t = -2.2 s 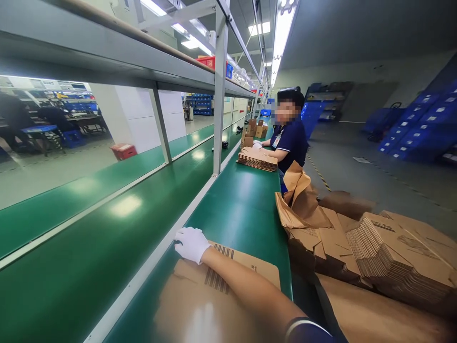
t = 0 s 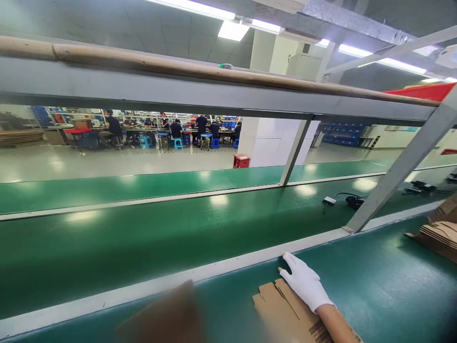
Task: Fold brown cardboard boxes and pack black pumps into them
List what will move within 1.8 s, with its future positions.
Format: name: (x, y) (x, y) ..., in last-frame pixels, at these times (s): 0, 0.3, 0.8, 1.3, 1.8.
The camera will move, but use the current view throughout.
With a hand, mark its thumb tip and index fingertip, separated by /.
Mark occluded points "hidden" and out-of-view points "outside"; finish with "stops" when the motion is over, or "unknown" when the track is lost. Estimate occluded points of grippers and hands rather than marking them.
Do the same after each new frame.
right hand: (284, 267)/(283, 256) (283, 268)/(284, 263) (284, 268)/(287, 265) (290, 262)/(291, 258) (316, 259)/(319, 255)

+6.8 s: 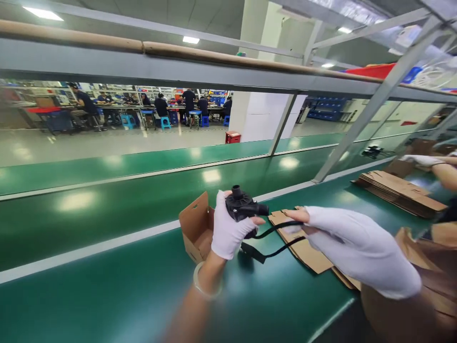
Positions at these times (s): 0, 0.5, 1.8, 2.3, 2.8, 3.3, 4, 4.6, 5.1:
brown cardboard box: (198, 232) (198, 232) (208, 236) (214, 238) (217, 236) (222, 236) (222, 234) stops
black pump with cable and controller: (243, 208) (285, 248) (208, 227) (217, 255) (217, 253) (220, 251) (231, 244) (218, 242) (219, 243)
left hand: (267, 218)/(237, 195) (305, 272)/(288, 218) (203, 241)/(190, 215) (202, 246)/(202, 219) (205, 244)/(203, 215) (219, 249)/(210, 219) (239, 257)/(226, 238) (231, 269)/(226, 260) (232, 268)/(226, 252)
right hand: (307, 227)/(291, 216) (285, 220)/(274, 224) (212, 228)/(201, 215) (207, 256)/(210, 256) (211, 256)/(208, 251) (257, 290)/(242, 280) (253, 217)/(255, 206) (221, 237)/(216, 235) (228, 248)/(221, 239)

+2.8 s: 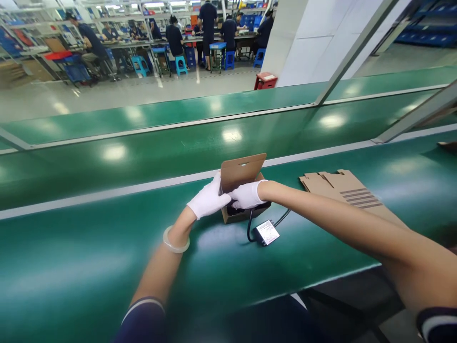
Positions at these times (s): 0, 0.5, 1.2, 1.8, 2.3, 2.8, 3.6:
brown cardboard box: (243, 191) (260, 191) (249, 189) (254, 185) (251, 186) (252, 185) (237, 145)
black pump with cable and controller: (239, 206) (248, 206) (267, 202) (243, 195) (242, 195) (248, 192) (235, 150)
left hand: (229, 197)/(228, 169) (247, 203)/(240, 172) (263, 212)/(250, 194) (255, 222)/(250, 213) (256, 221)/(250, 206) (251, 218)/(249, 205) (231, 166)/(228, 163)
right hand: (234, 208)/(231, 204) (276, 240)/(262, 230) (295, 173)/(296, 162) (245, 192)/(240, 191) (252, 203)/(244, 194) (261, 195)/(265, 195) (333, 178)/(324, 175)

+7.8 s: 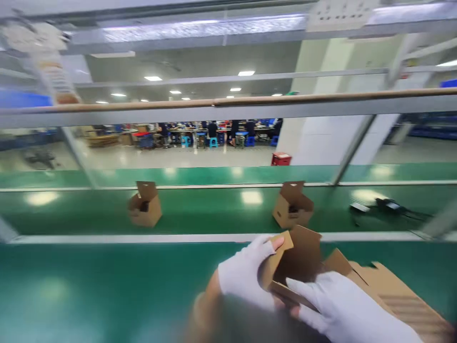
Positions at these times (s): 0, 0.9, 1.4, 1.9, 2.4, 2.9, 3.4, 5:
brown cardboard box: (298, 269) (309, 304) (307, 321) (265, 257) (282, 301) (279, 285) (270, 266) (258, 245)
black pump with cable and controller: (388, 206) (388, 206) (388, 206) (388, 206) (388, 206) (388, 206) (388, 206) (311, 208)
left hand: (285, 318)/(282, 240) (293, 336)/(290, 283) (296, 340)/(302, 297) (227, 214)/(234, 214) (284, 258)/(290, 262) (278, 251)/(282, 259) (264, 235)/(267, 243) (304, 258)/(297, 234)

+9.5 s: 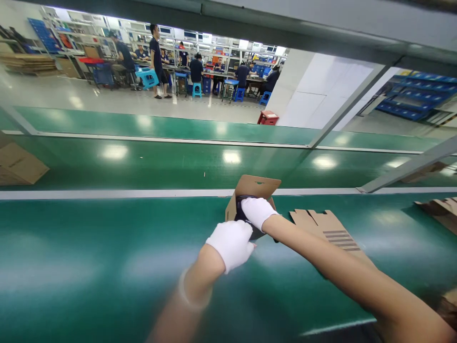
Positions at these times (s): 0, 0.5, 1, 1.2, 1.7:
left hand: (254, 242)/(249, 237) (234, 216)/(231, 209) (227, 211)/(223, 204) (229, 213)/(225, 205) (243, 216)/(235, 194)

